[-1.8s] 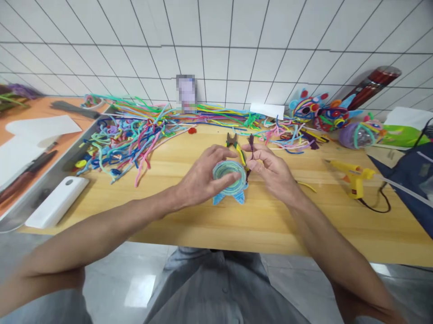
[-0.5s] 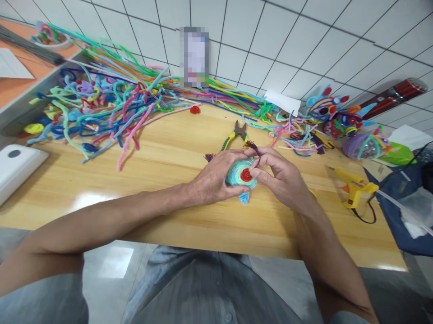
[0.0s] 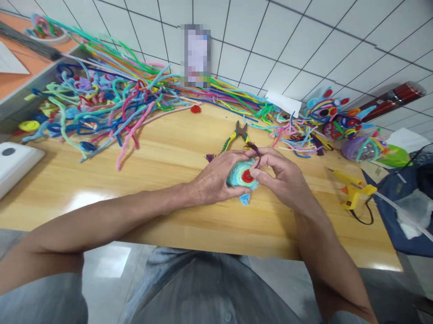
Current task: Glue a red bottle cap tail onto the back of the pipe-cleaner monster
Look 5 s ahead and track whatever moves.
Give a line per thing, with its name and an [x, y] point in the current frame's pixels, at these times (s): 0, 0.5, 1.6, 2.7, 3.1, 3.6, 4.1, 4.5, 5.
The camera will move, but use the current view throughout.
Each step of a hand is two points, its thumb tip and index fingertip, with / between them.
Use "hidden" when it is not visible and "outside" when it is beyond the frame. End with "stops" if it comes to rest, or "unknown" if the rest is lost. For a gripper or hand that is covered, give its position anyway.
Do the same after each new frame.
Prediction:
right hand: [249, 171]/[254, 174] [249, 171]/[254, 175] [248, 172]/[255, 175] [254, 168]/[248, 169] [254, 166]/[255, 166] [256, 172]/[258, 179] [260, 178]/[253, 179] stops

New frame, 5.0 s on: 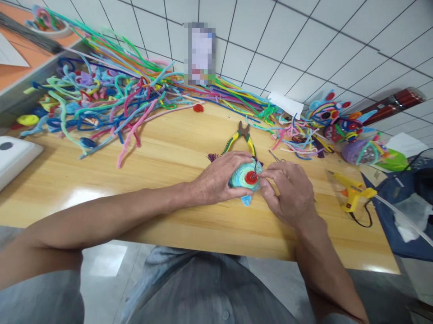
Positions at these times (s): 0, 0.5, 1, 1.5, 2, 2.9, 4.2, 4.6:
left hand: [253, 196]/[257, 165] [253, 197]/[256, 166] [253, 197]/[257, 166] [253, 196]/[257, 166] [253, 196]/[257, 165] [244, 186]/[255, 158] [243, 183]/[257, 168] [237, 184]/[252, 151]
right hand: [262, 180]/[257, 177] [264, 178]/[263, 180] [264, 180]/[266, 178] [262, 175]/[264, 181] [266, 175]/[268, 182] [263, 177]/[268, 162] [236, 198]/[262, 165] [237, 188]/[253, 155]

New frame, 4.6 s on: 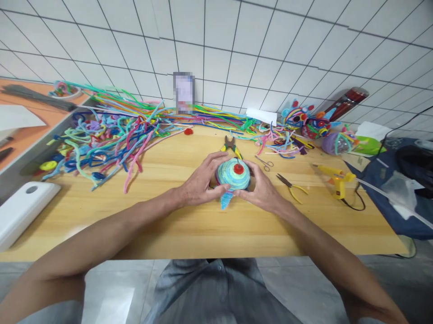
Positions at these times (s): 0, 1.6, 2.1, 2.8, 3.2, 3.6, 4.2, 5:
colorful pipe-cleaner monster: [233, 176] [245, 117] [240, 114] [254, 110] [267, 101] [254, 106] [230, 95] [227, 86]
left hand: [228, 189]/[234, 159] [239, 132]/[237, 116] [234, 133]/[233, 116] unknown
right hand: [231, 193]/[240, 162] [254, 128]/[248, 113] [249, 128]/[247, 110] [256, 121]/[258, 102] [266, 116]/[274, 91] [252, 122]/[258, 102] [284, 100]/[282, 103] [274, 109]/[259, 103]

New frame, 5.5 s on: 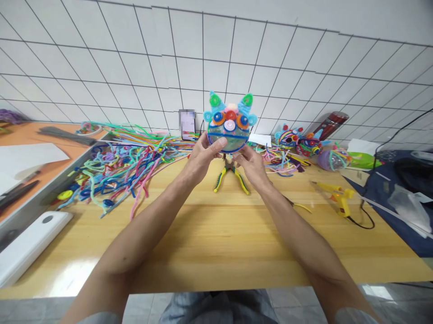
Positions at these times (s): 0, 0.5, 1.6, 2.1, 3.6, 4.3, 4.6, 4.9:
colorful pipe-cleaner monster: [229, 125] [206, 111] [195, 101] [200, 101] [232, 135] [221, 120] [220, 120] [224, 114]
left hand: [226, 139]/[222, 137] [206, 122]/[203, 121] [195, 114]/[192, 113] [199, 114]/[197, 112] [231, 150]/[232, 139] [210, 124]/[225, 133] [231, 144]/[203, 115] [221, 130]/[220, 124]
right hand: [231, 152]/[232, 148] [255, 145]/[257, 150] [283, 159]/[287, 162] [274, 145]/[262, 152] [232, 149]/[235, 140] [202, 195]/[201, 191] [202, 195]/[202, 193] [201, 197]/[200, 197]

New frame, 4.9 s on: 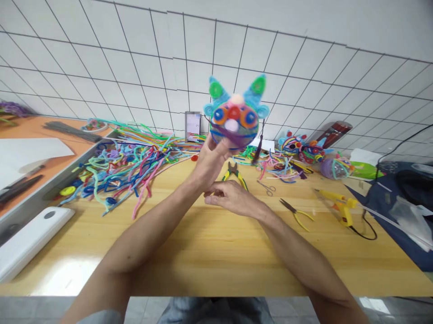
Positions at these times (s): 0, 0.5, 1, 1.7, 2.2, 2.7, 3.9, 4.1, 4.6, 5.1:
colorful pipe-cleaner monster: [234, 119] [235, 126] [234, 122] [233, 125] [233, 126] [235, 130] [239, 138] [241, 141] [240, 139] [243, 145]
left hand: [231, 134]/[228, 128] [236, 139]/[228, 131] [232, 135]/[228, 131] [233, 138]/[225, 129] [232, 140]/[228, 132] [234, 141]/[229, 137] [240, 154]/[232, 143] [243, 157]/[238, 146] [240, 151]/[235, 147] [242, 157]/[234, 153]
right hand: [205, 199]/[203, 199] [203, 204]/[201, 202] [203, 204]/[201, 203] [218, 180]/[216, 179] [242, 156]/[240, 160] [284, 131]/[277, 153] [242, 154]/[238, 152] [246, 152]/[241, 152] [242, 151]/[240, 152] [273, 141]/[273, 142]

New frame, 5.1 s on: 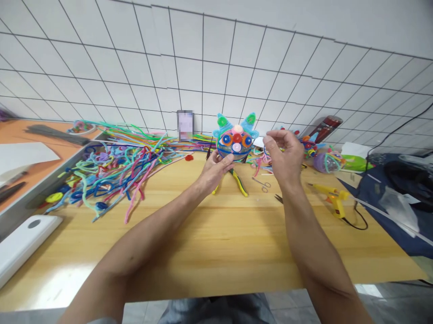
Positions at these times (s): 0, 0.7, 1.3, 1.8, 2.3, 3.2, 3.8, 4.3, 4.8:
colorful pipe-cleaner monster: [235, 142] [246, 151] [236, 158] [232, 161] [240, 138] [245, 102] [258, 95] [265, 105] [275, 114]
dark purple tassel: hidden hidden hidden hidden [225, 163] [230, 146] [225, 155] [229, 155] [228, 165]
left hand: [235, 154]/[227, 151] [243, 163]/[240, 161] [226, 149]/[222, 145] [227, 153]/[221, 154] unknown
right hand: [265, 137]/[265, 138] [257, 135]/[260, 145] [245, 145]/[251, 152] [238, 148]/[244, 153] [248, 120]/[255, 132] [261, 67]/[271, 86] [281, 45]/[289, 76] [286, 60]/[296, 88] [291, 81]/[303, 99]

